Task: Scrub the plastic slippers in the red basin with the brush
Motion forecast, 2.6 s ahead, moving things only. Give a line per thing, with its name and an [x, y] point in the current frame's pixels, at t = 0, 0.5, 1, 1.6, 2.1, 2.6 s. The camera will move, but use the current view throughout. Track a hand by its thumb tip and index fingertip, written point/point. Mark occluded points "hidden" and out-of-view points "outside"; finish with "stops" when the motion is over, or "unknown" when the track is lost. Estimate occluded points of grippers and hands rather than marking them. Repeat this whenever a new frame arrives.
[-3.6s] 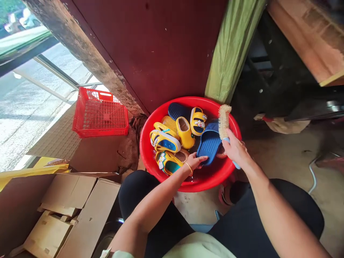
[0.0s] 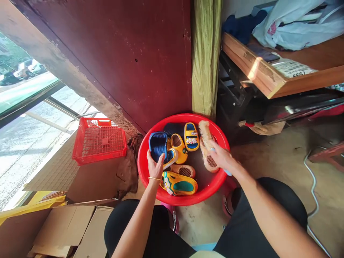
scrub brush with blue handle: [207, 138] [211, 132] [212, 131] [181, 144] [194, 132] [182, 147]
beige plastic slipper: [209, 156] [209, 148] [205, 153] [168, 155] [167, 157] [159, 147]
left hand: [164, 154]/[154, 149] [217, 158]/[205, 147] [208, 158]/[199, 146] [172, 158]/[173, 148] [170, 163]/[175, 152] [157, 146]/[172, 147]
right hand: [210, 151]/[208, 142] [216, 145]/[213, 135] [216, 145]/[214, 136] [194, 157]/[187, 148] [200, 148]/[197, 139] [187, 161]/[182, 153]

